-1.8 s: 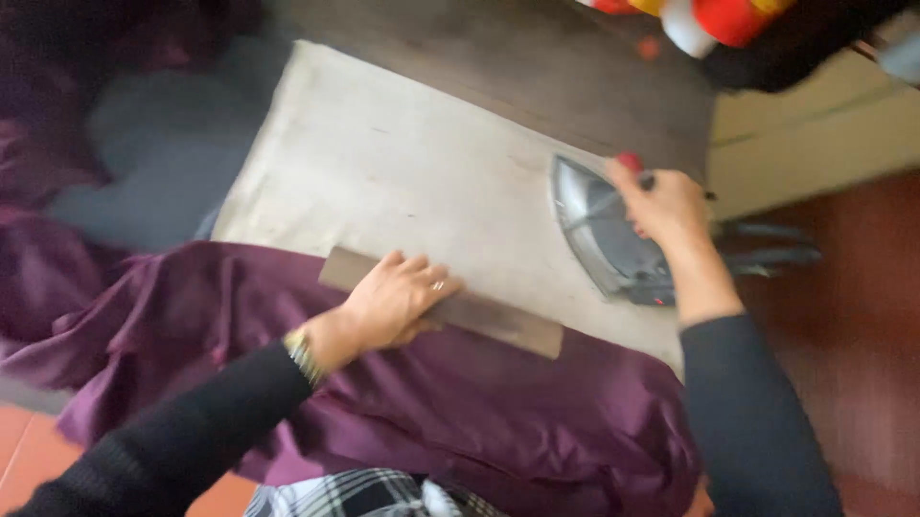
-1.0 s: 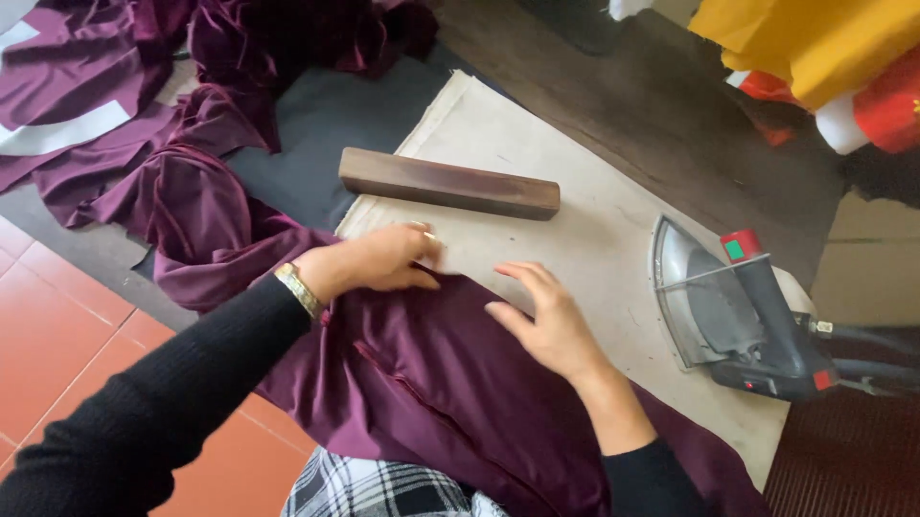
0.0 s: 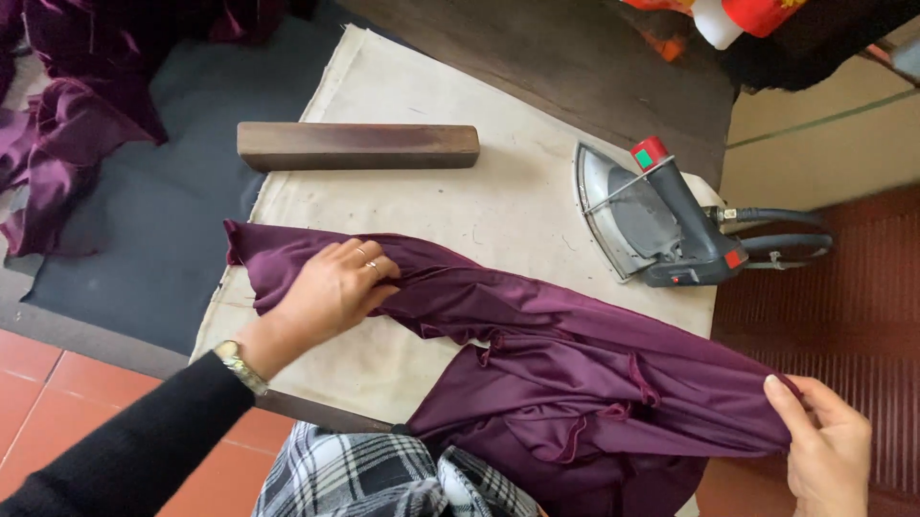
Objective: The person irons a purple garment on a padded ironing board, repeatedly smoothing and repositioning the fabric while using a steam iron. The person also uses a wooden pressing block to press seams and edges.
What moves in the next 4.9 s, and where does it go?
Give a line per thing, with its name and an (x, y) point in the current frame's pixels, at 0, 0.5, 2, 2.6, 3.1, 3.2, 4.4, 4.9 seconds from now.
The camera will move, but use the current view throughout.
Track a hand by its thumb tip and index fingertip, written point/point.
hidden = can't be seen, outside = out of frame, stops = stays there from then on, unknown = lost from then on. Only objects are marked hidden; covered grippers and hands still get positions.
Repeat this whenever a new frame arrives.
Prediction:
purple satin garment: (539, 352) (541, 353) (441, 343) (424, 350) (435, 345) (435, 347) (417, 343) (395, 346)
gray steam iron with red buttons: (655, 221) (655, 221) (655, 221) (655, 221) (655, 221) (655, 221) (612, 235) (548, 288)
left hand: (397, 285)/(392, 272) (403, 268)/(402, 272) (386, 247)/(381, 235) (463, 316)/(459, 302) (452, 266)/(453, 255) (463, 277)/(469, 265) (340, 232)/(324, 218) (335, 250)/(314, 233)
right hand: (771, 381)/(774, 376) (775, 378)/(778, 370) (601, 322)/(608, 312) (512, 326)/(507, 313) (559, 303)/(560, 293) (560, 303)/(562, 295) (585, 204)/(637, 231) (518, 290)/(561, 292)

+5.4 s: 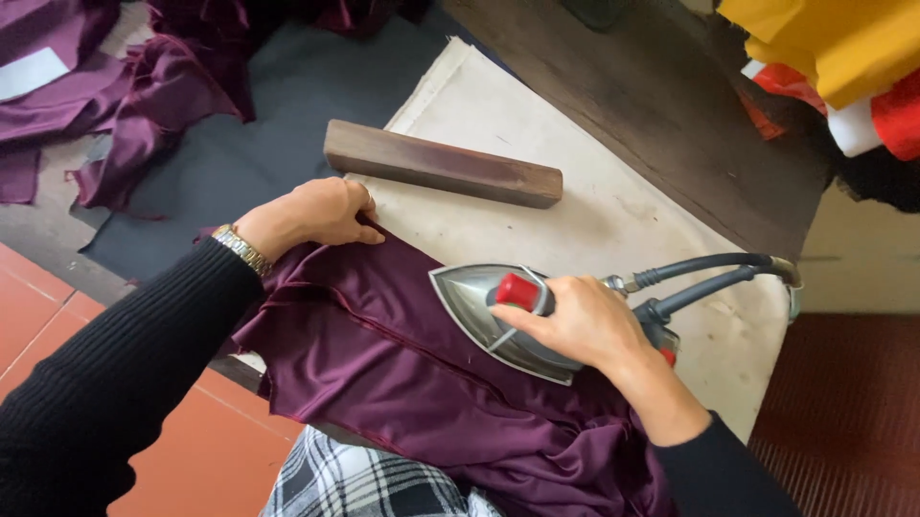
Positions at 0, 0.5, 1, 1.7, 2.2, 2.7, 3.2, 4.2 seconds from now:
purple satin garment: (424, 366) (415, 361) (444, 372) (438, 369) (570, 449) (542, 414) (542, 409) (488, 390)
gray steam iron with red buttons: (532, 322) (460, 282) (643, 308) (686, 301) (686, 301) (686, 301) (681, 301) (510, 298)
left hand: (379, 242)/(369, 229) (325, 220)/(320, 210) (327, 220)/(319, 212) (265, 220)/(266, 212) (348, 292)/(348, 305) (444, 245)/(420, 245) (433, 250)/(411, 245) (402, 233)/(382, 228)
right hand: (504, 318)/(551, 336) (417, 273)/(473, 289) (627, 285)/(674, 318) (586, 361)/(592, 357) outside (745, 449)/(756, 442) (686, 261)/(695, 280) (483, 283)/(529, 299)

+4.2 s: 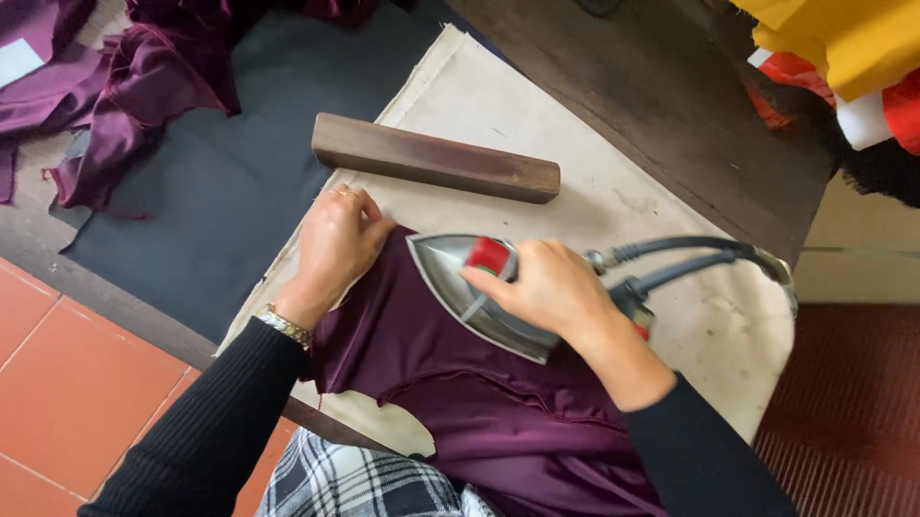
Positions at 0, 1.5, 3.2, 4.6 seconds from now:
purple satin garment: (482, 388) (572, 414) (434, 383) (417, 360)
gray steam iron with red buttons: (503, 296) (706, 302) stops
left hand: (393, 228)/(372, 223) (421, 303)/(442, 289) (343, 261)/(363, 231) (339, 249)/(352, 238)
right hand: (474, 281)/(522, 297) outside (667, 476)/(662, 470) (648, 425)/(645, 417)

